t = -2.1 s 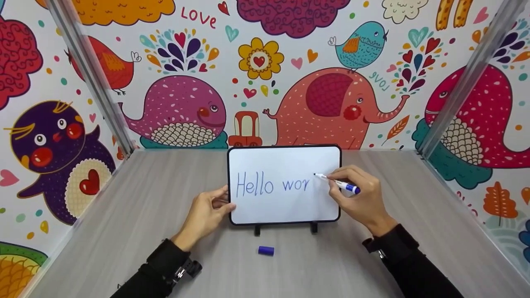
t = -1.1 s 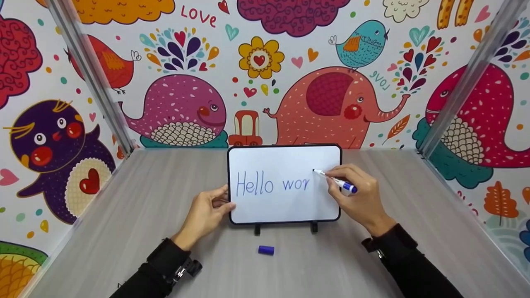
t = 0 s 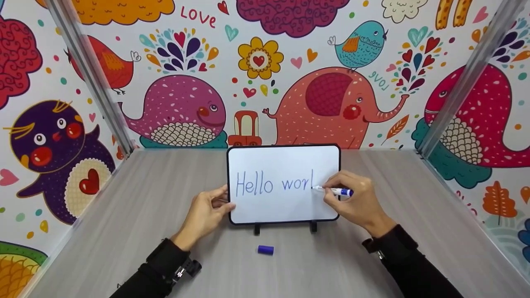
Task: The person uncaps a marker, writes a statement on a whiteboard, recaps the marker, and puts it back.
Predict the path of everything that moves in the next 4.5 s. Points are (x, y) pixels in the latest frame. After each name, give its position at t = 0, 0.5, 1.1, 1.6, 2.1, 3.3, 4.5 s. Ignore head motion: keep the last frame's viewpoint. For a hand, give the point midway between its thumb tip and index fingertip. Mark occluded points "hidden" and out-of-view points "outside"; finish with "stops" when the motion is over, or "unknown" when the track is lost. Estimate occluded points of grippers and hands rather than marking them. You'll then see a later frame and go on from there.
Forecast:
white marker with blue end: (333, 190) (340, 183) (350, 186) (346, 189) stops
right hand: (324, 192) (331, 185) (340, 189) (336, 190) stops

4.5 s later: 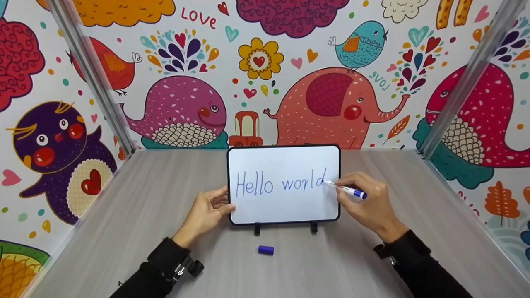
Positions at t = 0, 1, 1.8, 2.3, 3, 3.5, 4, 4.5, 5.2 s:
white marker with blue end: (345, 189) (351, 187) (354, 182) (354, 180) (353, 182) (351, 187) stops
right hand: (336, 192) (342, 190) (345, 182) (344, 181) (344, 183) (343, 189) stops

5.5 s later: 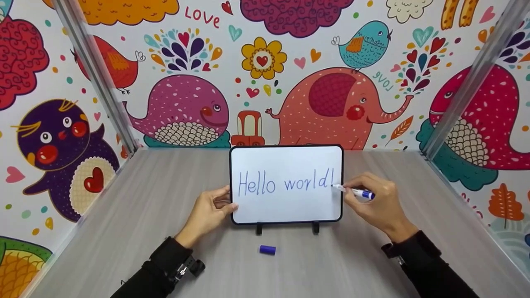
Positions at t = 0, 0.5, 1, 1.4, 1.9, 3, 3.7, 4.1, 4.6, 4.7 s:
white marker with blue end: (354, 191) (357, 186) (354, 186) (353, 186) (352, 185) (341, 193) (332, 198) (327, 203) (324, 206) (324, 206)
left hand: (235, 200) (235, 199) (234, 200) (232, 194) (227, 185) (259, 218) (270, 237) (272, 246) (270, 252) (270, 252)
right hand: (345, 193) (348, 187) (345, 187) (343, 187) (342, 187) (333, 196) (327, 202) (321, 207) (318, 210) (318, 211)

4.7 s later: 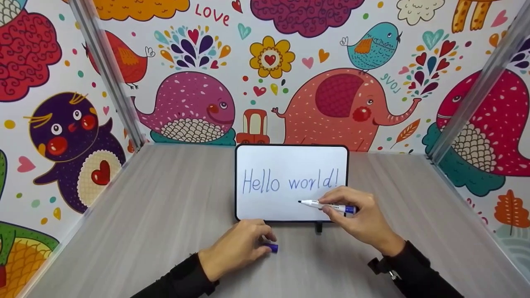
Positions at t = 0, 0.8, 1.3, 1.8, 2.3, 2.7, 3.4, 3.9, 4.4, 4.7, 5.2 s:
white marker with blue end: (328, 206) (326, 209) (324, 210) (323, 212) (319, 216) (316, 221) (312, 225) (313, 225) (311, 227) stops
blue marker cap: (272, 248) (271, 249) (269, 234) (270, 220) (272, 218) (276, 222) (282, 227) (283, 226) (282, 228) stops
left hand: (272, 250) (269, 251) (269, 240) (269, 226) (271, 225) (276, 229) (280, 234) (281, 234) (283, 234) (285, 235) (287, 238)
right hand: (322, 211) (319, 213) (318, 215) (317, 217) (313, 222) (310, 226) (306, 230) (307, 232) (304, 233) (303, 235) (301, 238)

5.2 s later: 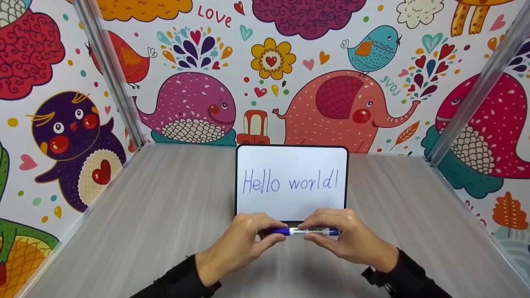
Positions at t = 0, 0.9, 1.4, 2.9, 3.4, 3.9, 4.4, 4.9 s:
white marker with blue end: (311, 231) (312, 231) (311, 234) (310, 232) (316, 221) (332, 205) (343, 195) (354, 187)
blue marker cap: (282, 231) (284, 232) (285, 234) (282, 230) (289, 217) (307, 197) (319, 186) (333, 174)
left hand: (287, 237) (289, 238) (290, 240) (286, 235) (276, 222) (259, 205) (245, 193) (230, 184)
right hand: (301, 237) (302, 238) (300, 241) (298, 238) (307, 226) (322, 209) (334, 199) (347, 188)

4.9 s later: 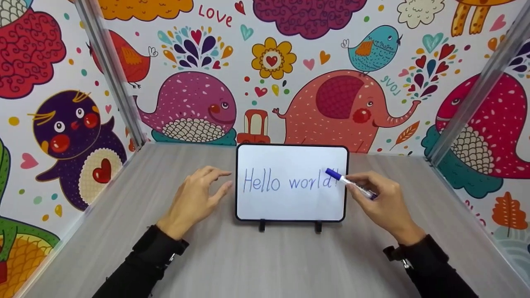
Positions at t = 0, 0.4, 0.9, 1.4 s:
white marker with blue end: (354, 186) (366, 179) (374, 176) (378, 195)
blue marker cap: (333, 174) (347, 165) (362, 163) (367, 172)
left hand: (230, 183) (224, 179) (218, 180) (215, 182)
right hand: (347, 188) (360, 179) (371, 178) (371, 188)

